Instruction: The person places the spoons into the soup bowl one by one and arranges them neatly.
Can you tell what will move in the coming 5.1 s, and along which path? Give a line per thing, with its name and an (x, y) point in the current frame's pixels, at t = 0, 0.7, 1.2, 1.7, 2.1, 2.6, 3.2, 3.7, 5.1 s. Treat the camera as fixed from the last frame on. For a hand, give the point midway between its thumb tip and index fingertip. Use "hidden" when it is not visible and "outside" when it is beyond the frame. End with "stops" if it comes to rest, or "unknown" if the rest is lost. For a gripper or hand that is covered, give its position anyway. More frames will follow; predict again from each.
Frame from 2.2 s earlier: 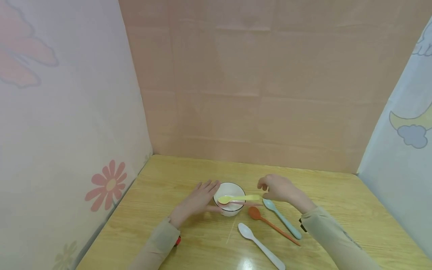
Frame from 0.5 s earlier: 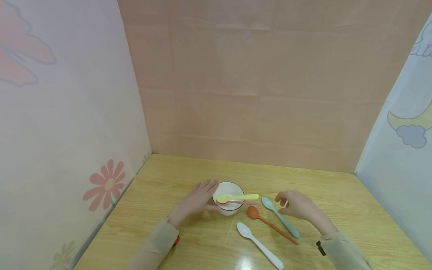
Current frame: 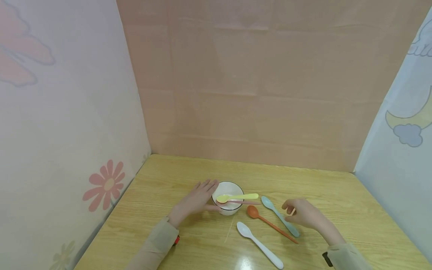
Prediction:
light blue plastic spoon: (280, 217) (280, 217) (280, 217) (280, 217) (280, 216) (281, 215) (282, 213) (284, 204) (277, 185)
right hand: (289, 218) (294, 226) (294, 227) (293, 230) (293, 230) (294, 229) (297, 226) (300, 216) (293, 196)

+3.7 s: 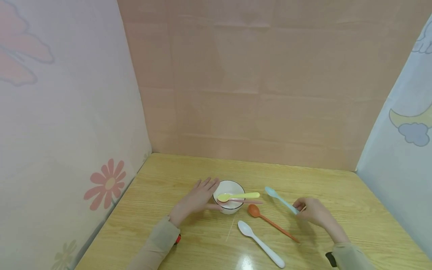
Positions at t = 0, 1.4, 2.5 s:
light blue plastic spoon: (286, 203) (279, 185) (265, 181)
right hand: (302, 215) (294, 195) (284, 190)

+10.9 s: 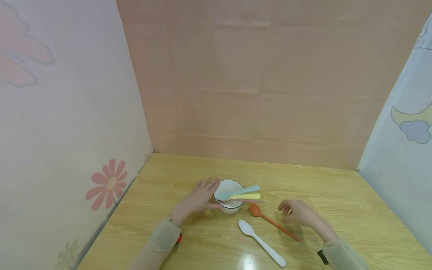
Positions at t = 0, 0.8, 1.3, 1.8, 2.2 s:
right hand: (286, 220) (284, 230) stops

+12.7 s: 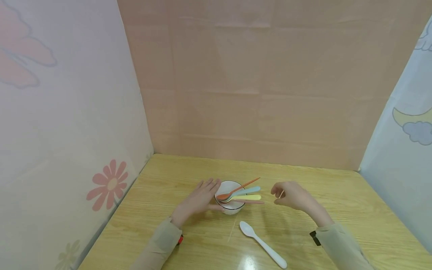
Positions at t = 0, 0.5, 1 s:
right hand: (278, 202) (281, 212) (279, 224)

